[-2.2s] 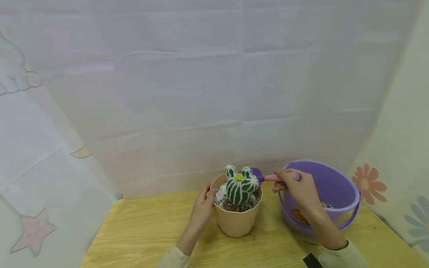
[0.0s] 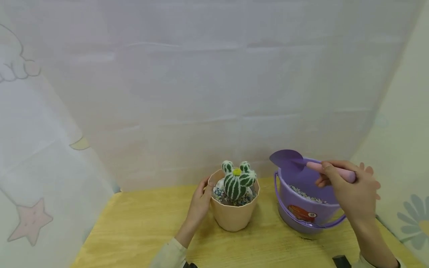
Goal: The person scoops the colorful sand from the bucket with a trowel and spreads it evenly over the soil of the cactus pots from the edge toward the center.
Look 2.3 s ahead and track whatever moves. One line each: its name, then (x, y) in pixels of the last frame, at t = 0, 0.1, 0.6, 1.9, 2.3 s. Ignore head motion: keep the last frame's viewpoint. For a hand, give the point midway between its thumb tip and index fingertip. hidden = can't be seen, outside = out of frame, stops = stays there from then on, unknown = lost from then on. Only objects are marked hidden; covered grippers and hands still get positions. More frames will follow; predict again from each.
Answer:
purple trowel with pink handle: (307, 164) (310, 162) (318, 163) (325, 161) (326, 165)
left hand: (206, 178) (206, 179) (206, 179) (205, 175) (213, 174)
right hand: (317, 162) (321, 162) (330, 161) (335, 159) (334, 159)

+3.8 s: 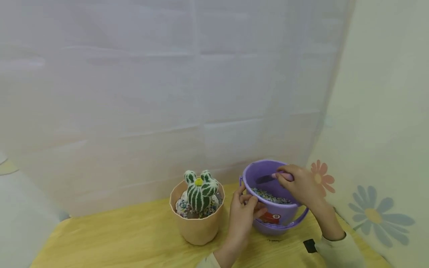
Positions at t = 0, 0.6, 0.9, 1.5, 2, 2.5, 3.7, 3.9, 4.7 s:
purple trowel with pink handle: (273, 176) (268, 179) (264, 184) (262, 185) (287, 175) (286, 184) (290, 182) (288, 186) (284, 186)
right hand: (271, 175) (271, 174) (265, 178) (263, 183) (289, 172) (290, 158) (279, 176) (283, 179) (279, 180)

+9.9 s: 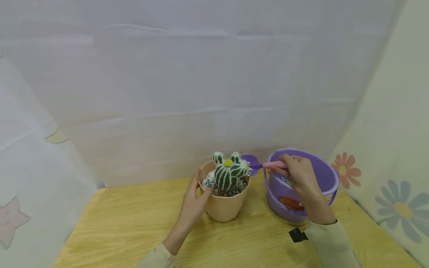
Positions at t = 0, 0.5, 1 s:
purple trowel with pink handle: (263, 165) (258, 163) (248, 158)
right hand: (271, 159) (264, 157) (249, 153)

